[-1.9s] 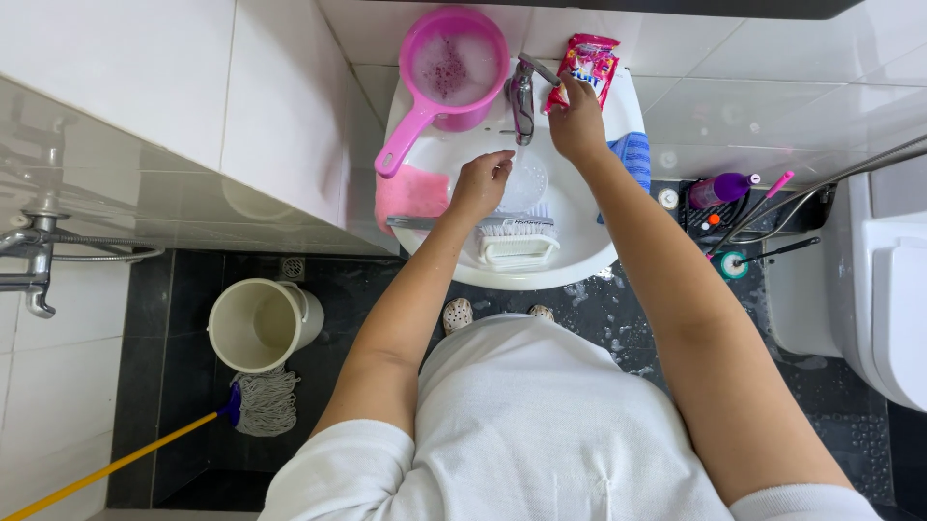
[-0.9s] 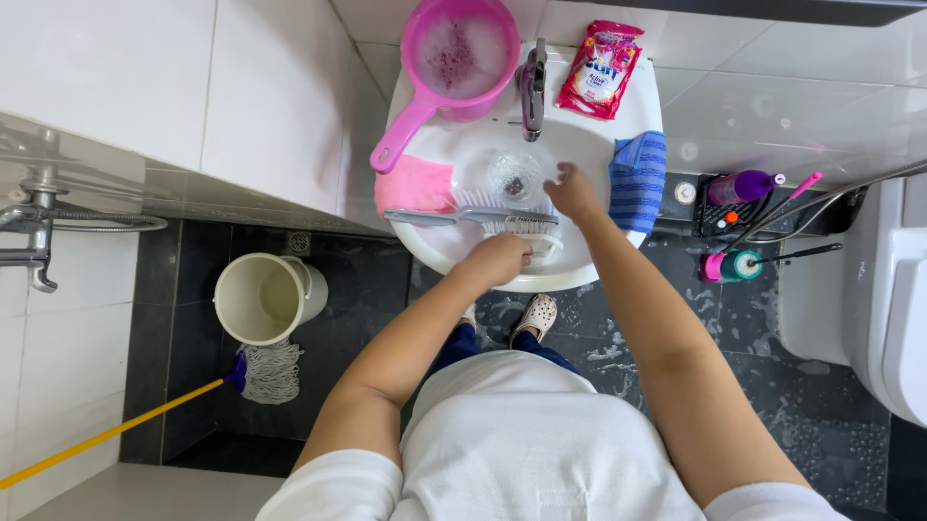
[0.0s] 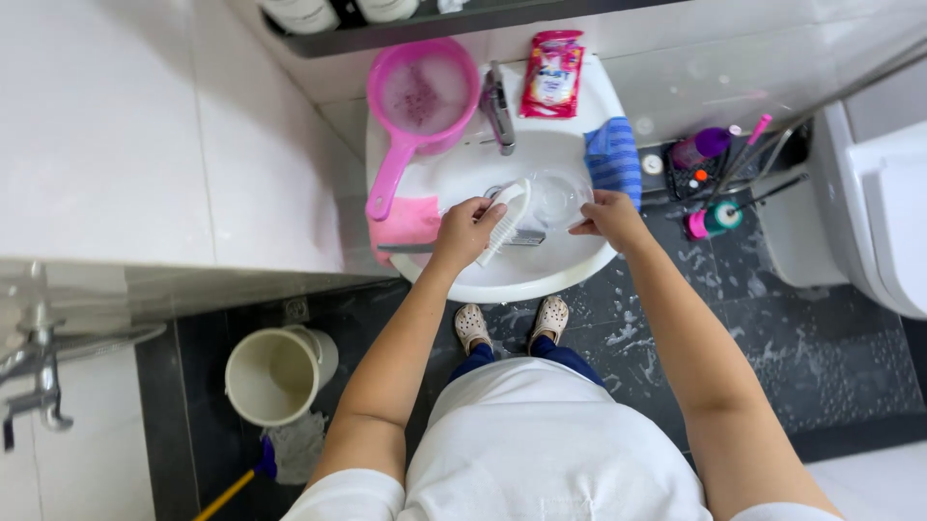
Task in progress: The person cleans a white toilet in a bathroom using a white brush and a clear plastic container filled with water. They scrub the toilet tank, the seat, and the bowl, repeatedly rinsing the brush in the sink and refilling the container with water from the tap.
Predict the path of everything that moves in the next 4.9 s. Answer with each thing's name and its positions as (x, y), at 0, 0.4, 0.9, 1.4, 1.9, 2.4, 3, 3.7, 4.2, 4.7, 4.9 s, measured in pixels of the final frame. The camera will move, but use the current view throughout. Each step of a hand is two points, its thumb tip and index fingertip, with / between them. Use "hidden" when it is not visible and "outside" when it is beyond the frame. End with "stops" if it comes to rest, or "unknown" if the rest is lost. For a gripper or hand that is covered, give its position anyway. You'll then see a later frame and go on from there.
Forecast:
white scrub brush: (503, 220) (535, 186) (694, 223) (904, 295) outside outside outside outside outside outside outside
clear plastic container: (555, 203) (611, 225) (827, 316) outside outside outside outside outside outside outside outside
left hand: (504, 208)/(499, 210) (562, 209)/(536, 193) (695, 250)/(684, 233) (890, 319)/(880, 305) outside outside outside outside outside/(926, 162) outside outside
right hand: (582, 206)/(577, 199) (628, 229)/(619, 220) (749, 280)/(735, 264) outside/(921, 352) outside outside outside outside outside outside outside

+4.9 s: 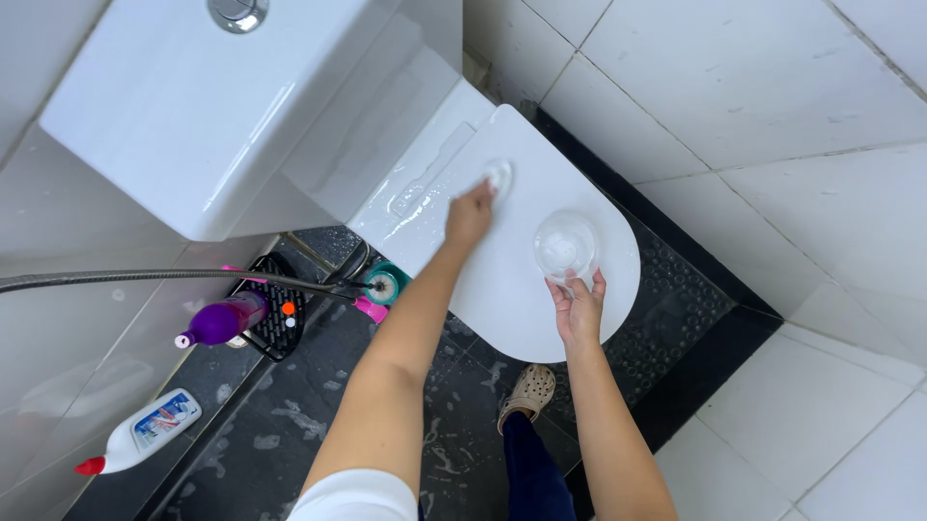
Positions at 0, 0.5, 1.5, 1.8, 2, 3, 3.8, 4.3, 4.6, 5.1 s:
white scrub brush: (495, 181) (523, 140) (591, 176) (598, 214) (577, 209) (470, 231) (468, 180) (547, 145) (556, 151) (620, 212)
clear plastic container: (566, 246) (607, 241) (678, 293) (674, 305) (666, 308) (544, 296) (542, 256) (568, 218) (583, 203) (657, 288)
left hand: (496, 188)/(494, 178) (512, 129)/(512, 122) (592, 186)/(588, 182) (600, 217)/(594, 215) (576, 217)/(569, 214) (469, 244)/(466, 235) (474, 195)/(473, 183) (536, 136)/(539, 123) (545, 154)/(549, 145) (610, 217)/(609, 207)
right hand: (567, 280)/(594, 266) (606, 273)/(635, 260) (676, 319)/(699, 308) (674, 334)/(696, 325) (667, 337)/(689, 324) (549, 330)/(584, 308) (540, 285)/(568, 276) (566, 246)/(600, 234) (580, 233)/(613, 224) (651, 317)/(680, 312)

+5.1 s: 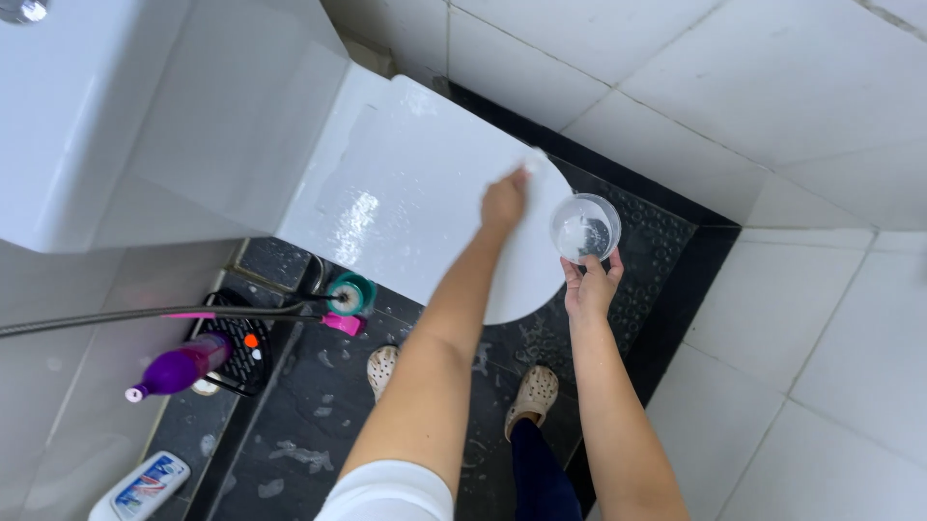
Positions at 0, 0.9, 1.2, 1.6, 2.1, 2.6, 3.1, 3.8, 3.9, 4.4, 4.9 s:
white scrub brush: (532, 165) (518, 259) (466, 279) (316, 221) (315, 183) (318, 163) (329, 131) (329, 147) (317, 170) (203, 270) outside
clear plastic container: (585, 229) (576, 290) (554, 287) (454, 263) (351, 194) (364, 143) (403, 104) (405, 136) (386, 150) (306, 219) (146, 161)
left hand: (522, 171)/(521, 163) (513, 268)/(509, 258) (462, 291)/(462, 275) (322, 234)/(317, 219) (314, 195)/(312, 179) (315, 177)/(314, 159) (327, 142)/(324, 123) (325, 160)/(326, 148) (314, 179)/(313, 167) (209, 292)/(214, 270) outside
right hand: (584, 258)/(614, 247) (579, 317)/(601, 301) (556, 318)/(582, 298) (463, 294)/(493, 271) (361, 218)/(397, 190) (370, 163)/(404, 140) (410, 127)/(439, 111) (413, 163)/(443, 145) (393, 173)/(423, 153) (317, 250)/(353, 217) (166, 208)/(244, 148)

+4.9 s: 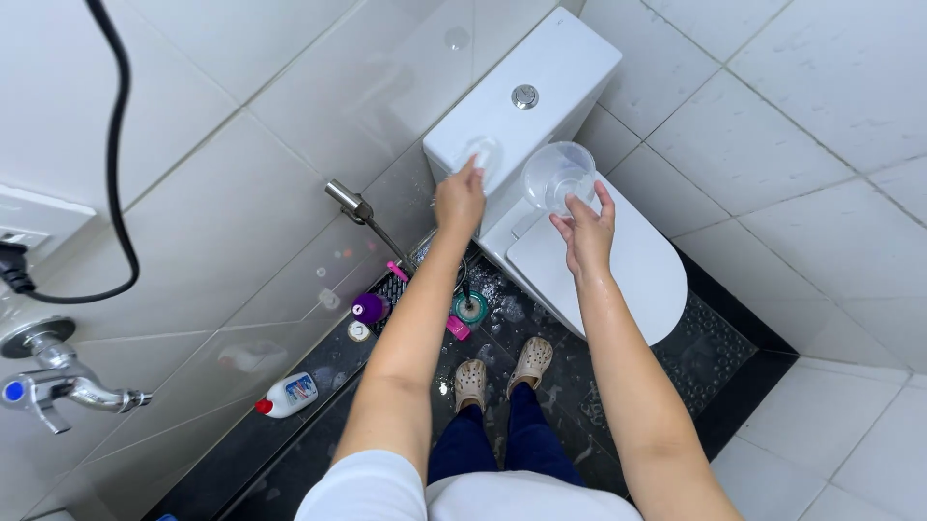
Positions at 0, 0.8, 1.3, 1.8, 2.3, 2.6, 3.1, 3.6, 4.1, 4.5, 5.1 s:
white scrub brush: (481, 158) (471, 105) (532, 54) (586, 27) (563, 122) (518, 198) (515, 201) (439, 175) (509, 194) (544, 176) (580, 139)
clear plastic container: (559, 178) (572, 89) (627, 65) (659, 83) (629, 131) (609, 184) (554, 166) (513, 153) (577, 166) (617, 133) (645, 99)
left hand: (480, 171)/(478, 157) (476, 112)/(470, 104) (530, 46)/(521, 42) (590, 30)/(581, 24) (571, 136)/(568, 123) (537, 211)/(535, 197) (513, 221)/(513, 202) (430, 181)/(424, 165) (521, 219)/(516, 203) (551, 187)/(552, 178) (572, 155)/(575, 142)
right hand: (570, 199)/(597, 185) (585, 103)/(611, 87) (640, 76)/(661, 69) (672, 96)/(693, 91) (643, 145)/(666, 136) (618, 201)/(644, 188) (556, 183)/(587, 165) (522, 170)/(553, 145) (586, 179)/(612, 170) (616, 148)/(643, 136) (634, 119)/(671, 97)

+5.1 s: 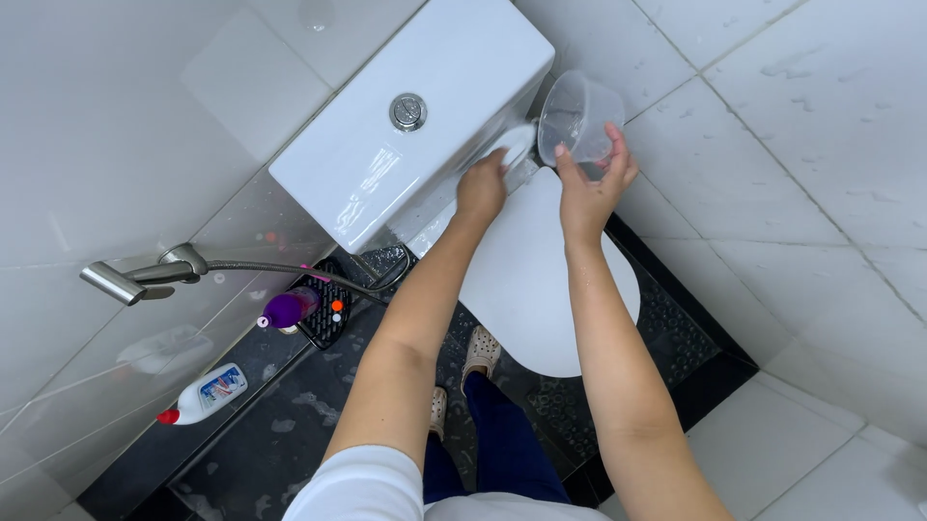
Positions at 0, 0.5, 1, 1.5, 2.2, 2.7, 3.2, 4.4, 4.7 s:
white scrub brush: (511, 148) (488, 231) (550, 292) (599, 263) (629, 264) (595, 301) (510, 284) (390, 437) outside
clear plastic container: (579, 122) (560, 233) (598, 292) (630, 297) (661, 326) (645, 352) (570, 341) (495, 459) outside
left hand: (499, 169)/(505, 151) (484, 241)/(486, 228) (546, 300)/(549, 289) (599, 275)/(601, 264) (632, 279)/(635, 267) (592, 311)/(591, 299) (504, 296)/(503, 284) (388, 481)/(393, 455) outside
right hand: (562, 149)/(613, 123) (537, 256)/(572, 236) (574, 306)/(611, 301) (615, 308)/(649, 310) (658, 341)/(676, 346) (645, 371)/(659, 370) (575, 364)/(593, 359) (515, 481)/(541, 446) outside/(474, 490)

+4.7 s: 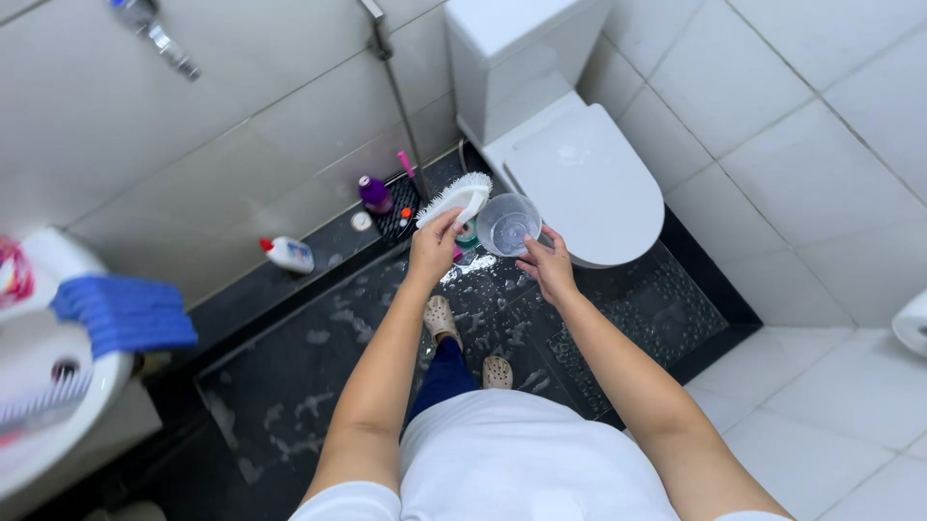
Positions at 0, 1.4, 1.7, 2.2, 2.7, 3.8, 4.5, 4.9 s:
white scrub brush: (455, 201) outside outside outside outside outside stops
clear plastic container: (508, 226) outside outside outside outside stops
left hand: (459, 223)/(460, 209) outside outside outside outside/(5, 414) (33, 328)/(59, 330) (12, 348)/(27, 344) (49, 327)/(68, 326)
right hand: (528, 238)/(540, 227) (80, 413)/(102, 382) (56, 375)/(68, 340) (80, 350)/(106, 331) outside/(2, 334) (38, 387)/(41, 372) (53, 328)/(60, 336) (49, 337)/(45, 350)

